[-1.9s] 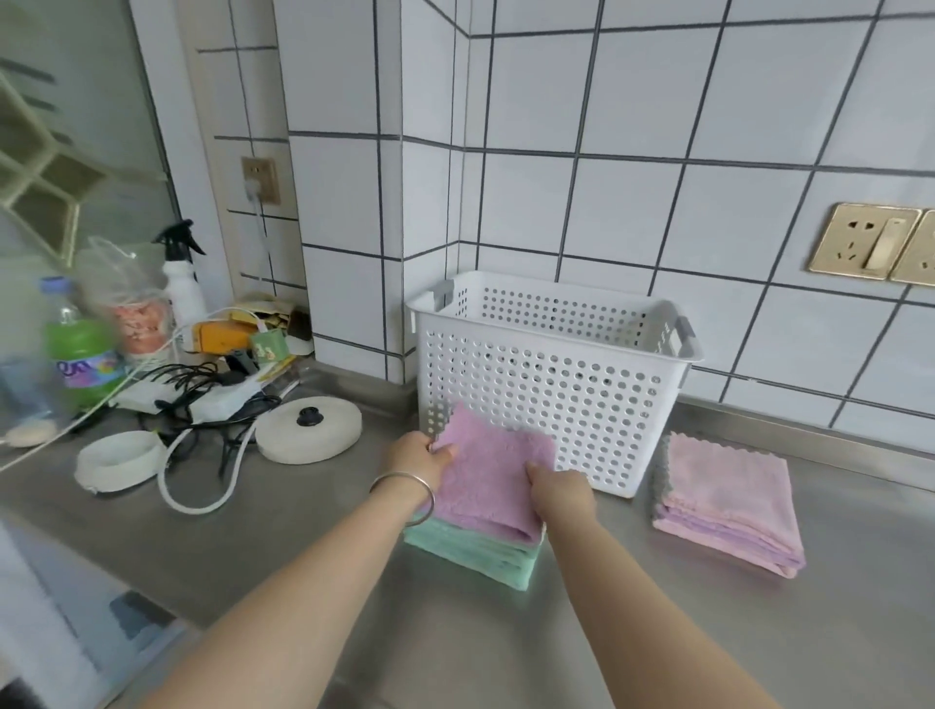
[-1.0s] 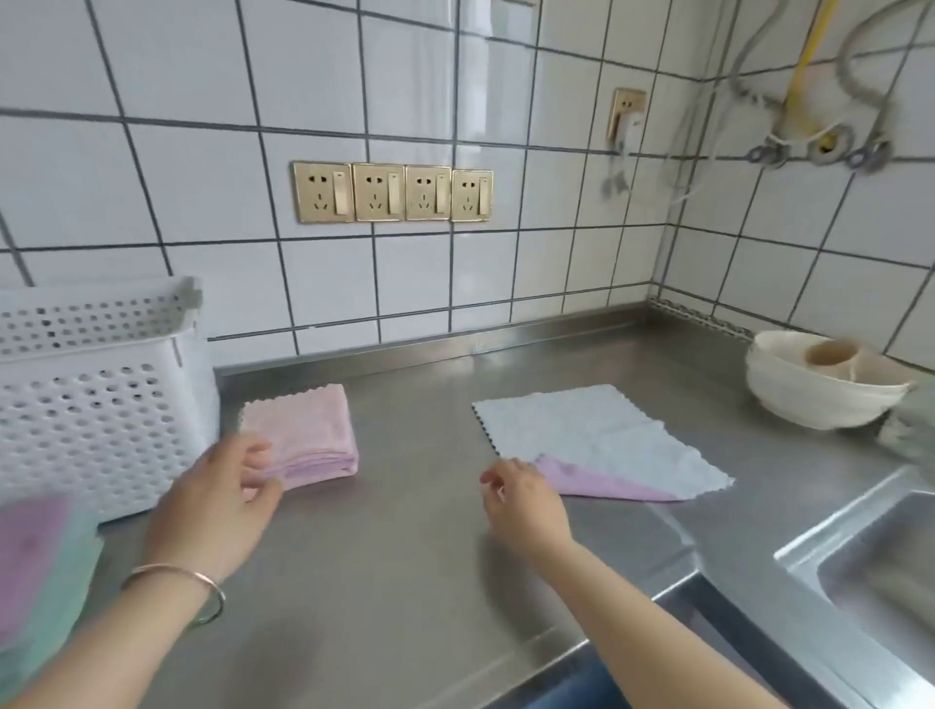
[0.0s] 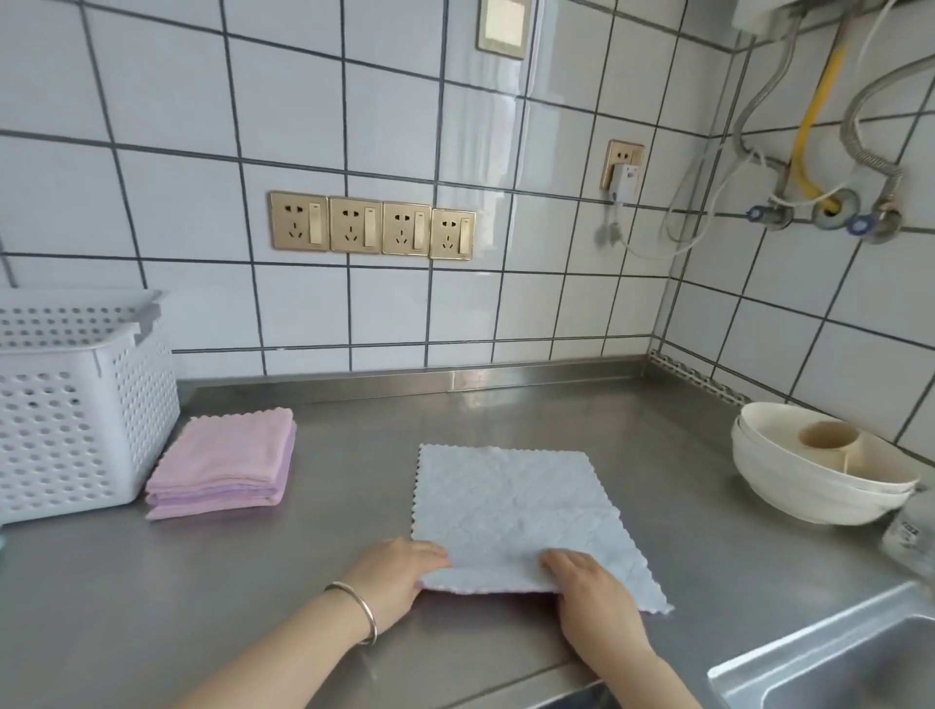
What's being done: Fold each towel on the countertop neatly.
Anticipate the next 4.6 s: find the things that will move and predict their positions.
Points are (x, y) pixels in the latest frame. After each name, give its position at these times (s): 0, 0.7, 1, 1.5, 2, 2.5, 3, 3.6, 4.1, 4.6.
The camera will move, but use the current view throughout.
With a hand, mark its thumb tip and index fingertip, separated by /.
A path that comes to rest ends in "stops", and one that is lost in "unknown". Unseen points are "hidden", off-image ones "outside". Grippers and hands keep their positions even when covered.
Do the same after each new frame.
purple and gray towel: (523, 522) (268, 665) outside (308, 685) (321, 632) (319, 635) (328, 633) (312, 638) (217, 650) (210, 654)
left hand: (421, 598)/(461, 576) outside outside (154, 661)/outside (194, 593)/(173, 629) (217, 627)/(196, 547) (362, 645)/(360, 575) (370, 665)/(357, 578) (235, 562)/(242, 579) (183, 598)/(180, 618)
right hand: (577, 589)/(537, 549) (436, 693)/(361, 669) outside (464, 616)/(460, 624) (448, 563)/(454, 586) (454, 556)/(490, 540) (457, 638)/(476, 665) (411, 653)/(410, 609) (260, 697)/(219, 621) (284, 693)/(246, 673)

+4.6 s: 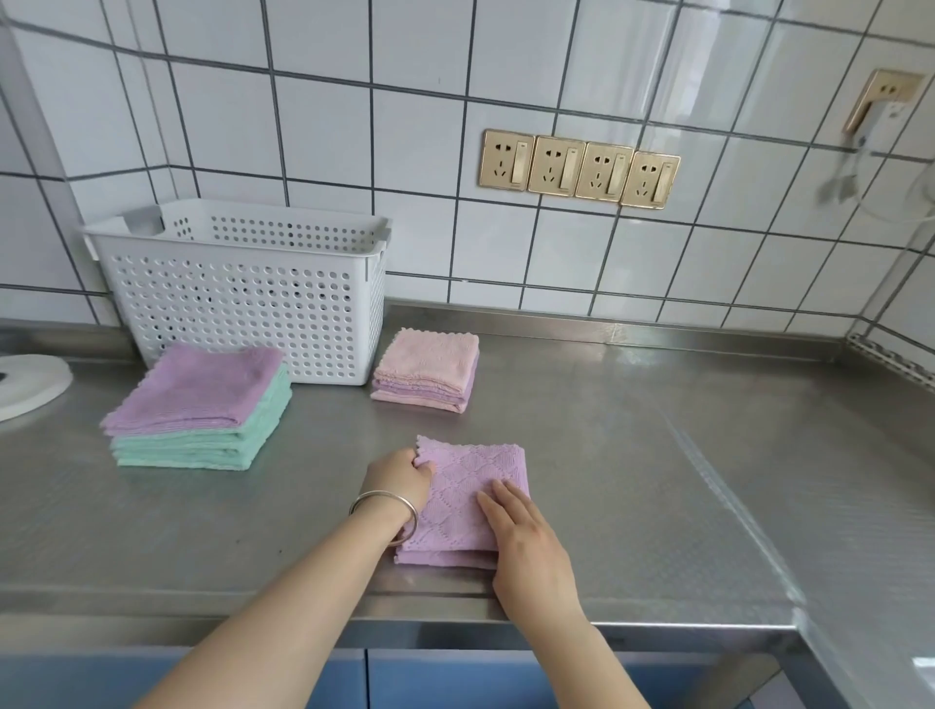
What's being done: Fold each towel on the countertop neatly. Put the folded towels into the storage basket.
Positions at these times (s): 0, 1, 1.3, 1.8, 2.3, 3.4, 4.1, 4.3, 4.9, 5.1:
stack of pink towels: (427, 368) (427, 368) (427, 368) (427, 368) (427, 368) (447, 386) (343, 350) (315, 341) (235, 314) (229, 332)
purple and gray towel: (462, 500) (462, 485) (446, 368) (433, 336) (435, 359) (448, 369) (386, 137) (303, 129) (256, 298) (249, 315)
left hand: (425, 460)/(417, 474) (418, 459)/(396, 465) (401, 351)/(395, 359) (397, 325)/(392, 314) (398, 354)/(392, 348) (421, 349)/(426, 366) (338, 106)/(328, 141) (262, 103)/(252, 123) (227, 281)/(223, 293) (208, 312)/(206, 312)
right hand: (509, 545)/(469, 526) (499, 467)/(515, 488) (483, 357)/(488, 373) (461, 334)/(465, 347) (464, 353)/(472, 368) (465, 353)/(468, 387) (413, 114)/(417, 163) (328, 114)/(328, 158) (286, 298)/(285, 302) (286, 314)/(279, 315)

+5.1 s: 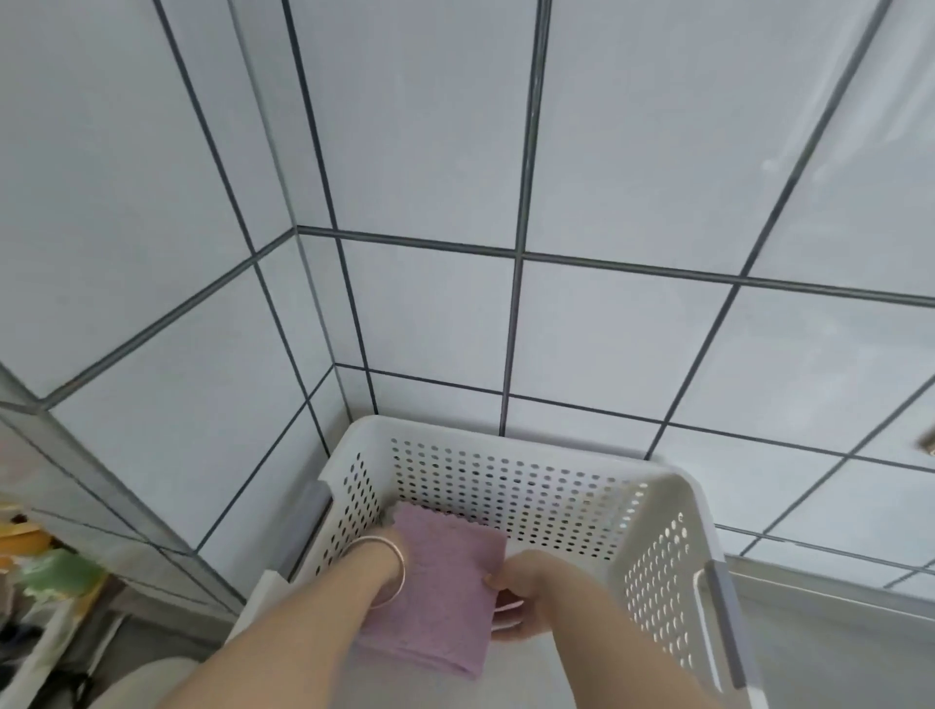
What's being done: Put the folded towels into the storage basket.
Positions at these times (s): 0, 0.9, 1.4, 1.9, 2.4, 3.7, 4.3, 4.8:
folded purple towel: outside outside outside outside outside outside (529, 598) (541, 586)
stack of green towels: outside outside outside outside outside hidden hidden (537, 672)
purple and gray towel: (438, 585) (434, 576) (435, 558) (411, 565) stops
left hand: (387, 587)/(380, 555) (400, 535)/(391, 515) (409, 557)/(401, 521) (453, 546)/(447, 523) (370, 690)/(389, 650) outside (456, 482)/(482, 535) (495, 538)/(477, 542)
right hand: (491, 591)/(483, 600) (472, 548)/(475, 553) (438, 614)/(455, 559) (460, 568)/(442, 538) outside outside (622, 538)/(607, 590) (601, 569)/(601, 576)

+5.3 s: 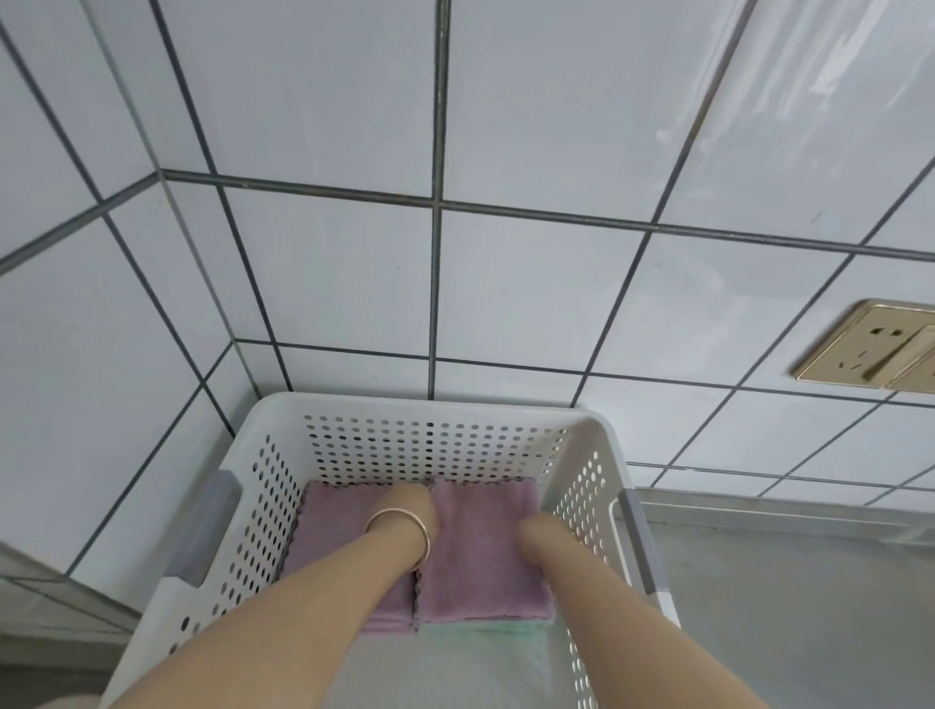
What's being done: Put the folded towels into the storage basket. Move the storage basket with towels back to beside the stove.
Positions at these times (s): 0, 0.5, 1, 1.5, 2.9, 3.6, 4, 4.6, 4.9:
stack of green towels: (482, 626) (482, 639) (483, 634) (458, 635) stops
white perforated storage basket: (416, 563) (416, 563) (416, 563) (416, 563) outside hidden hidden hidden hidden
left hand: (425, 506)/(420, 503) (467, 602)/(462, 505) (463, 603)/(451, 501) (448, 616)/(449, 505) (249, 609)/(266, 608) outside unknown
right hand: (539, 529)/(537, 530) (538, 553)/(537, 551) (538, 506)/(544, 507) (497, 628)/(485, 516) (813, 668)/(799, 674) unknown

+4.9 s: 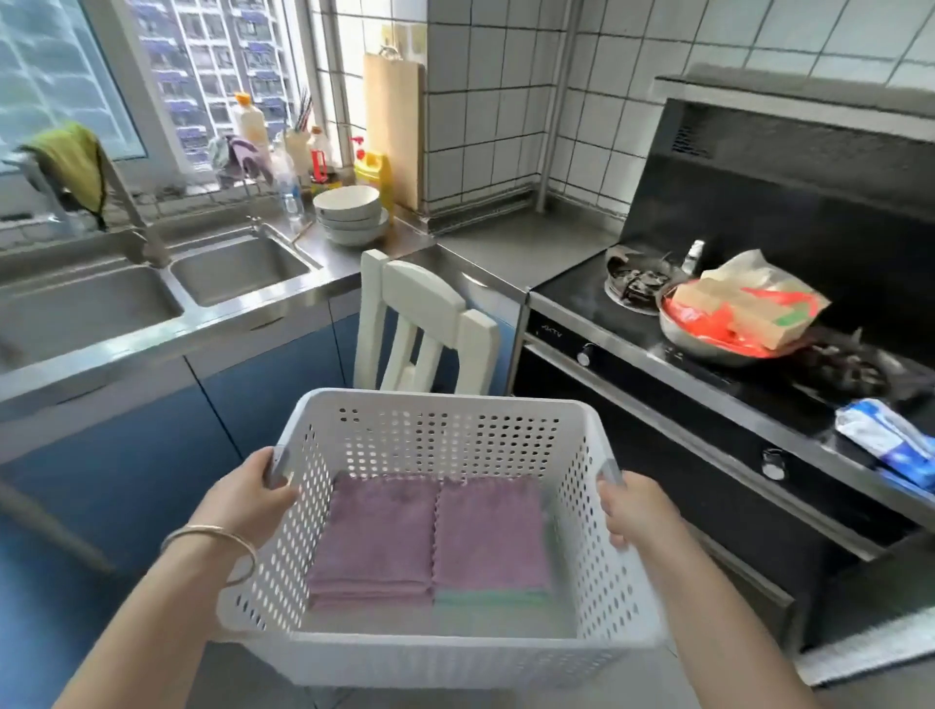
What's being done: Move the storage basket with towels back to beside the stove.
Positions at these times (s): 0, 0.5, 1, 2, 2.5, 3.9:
white perforated storage basket: (441, 537) (597, 508) (677, 410) (573, 235) (525, 211) (534, 195)
left hand: (291, 487)/(295, 469) (486, 436)/(472, 425) (580, 351)/(571, 348) (519, 198)/(510, 203) (475, 185)/(466, 188) (487, 195)/(485, 201)
right hand: (603, 478)/(593, 495) (767, 494)/(764, 505) (818, 393)/(818, 404) (652, 225)/(648, 223) (586, 203)/(587, 197) (551, 194)/(551, 212)

